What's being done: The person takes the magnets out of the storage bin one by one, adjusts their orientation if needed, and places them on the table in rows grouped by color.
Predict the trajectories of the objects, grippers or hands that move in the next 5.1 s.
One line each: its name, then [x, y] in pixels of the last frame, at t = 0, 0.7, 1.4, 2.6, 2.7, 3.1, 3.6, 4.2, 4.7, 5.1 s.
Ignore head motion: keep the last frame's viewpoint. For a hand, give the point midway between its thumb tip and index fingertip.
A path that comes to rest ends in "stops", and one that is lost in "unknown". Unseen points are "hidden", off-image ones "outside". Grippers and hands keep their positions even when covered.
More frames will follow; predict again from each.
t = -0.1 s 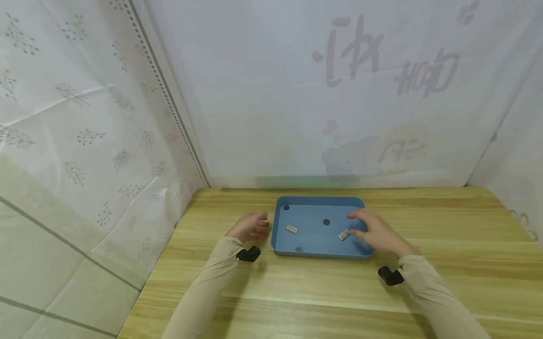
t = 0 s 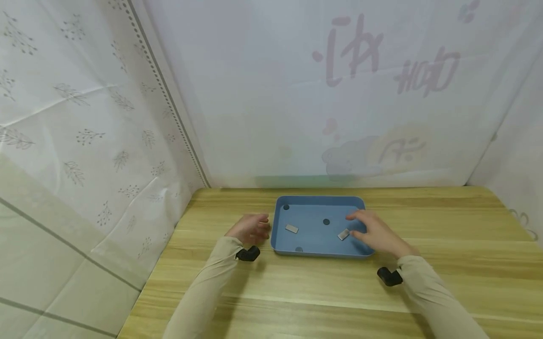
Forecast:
right hand: [343, 227] [338, 232] [338, 234] stops

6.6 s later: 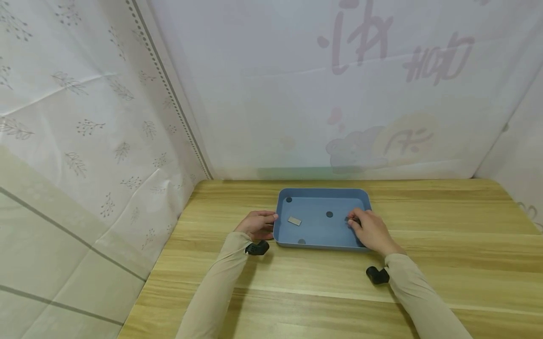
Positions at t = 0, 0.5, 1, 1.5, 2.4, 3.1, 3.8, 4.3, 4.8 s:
rectangular silver magnet: [350, 220] [351, 220] [352, 219] [354, 217] [362, 211] [370, 208] [388, 205] [396, 206] [396, 209]
right hand: [343, 222] [341, 219] [340, 219] [343, 218] [351, 212] [361, 210] [379, 205] [386, 206] [386, 210]

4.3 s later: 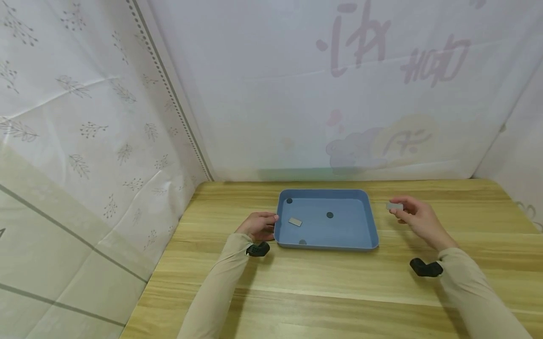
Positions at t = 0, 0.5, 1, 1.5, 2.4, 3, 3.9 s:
rectangular silver magnet: [395, 206] [395, 209] [391, 212] [387, 211] stops

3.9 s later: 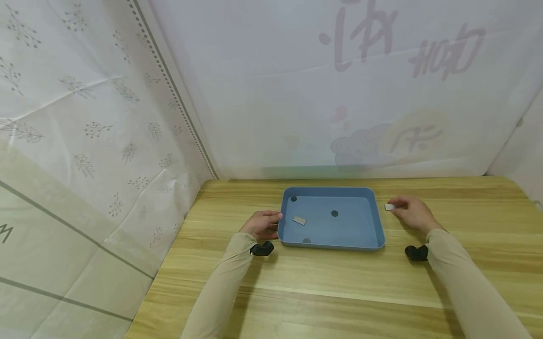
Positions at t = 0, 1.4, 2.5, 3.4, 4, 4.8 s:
right hand: [386, 207] [385, 206] [387, 207] [373, 185] [325, 196] [301, 211]

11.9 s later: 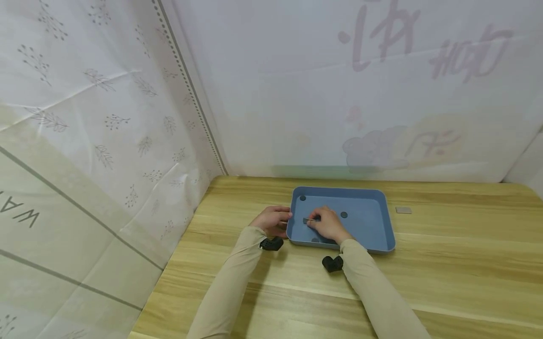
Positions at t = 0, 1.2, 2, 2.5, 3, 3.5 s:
rectangular silver magnet: [308, 221] [314, 215] [324, 205] [332, 200] [350, 197] [373, 191]
right hand: [302, 223] [306, 215] [315, 205] [324, 201] [342, 197] [365, 190]

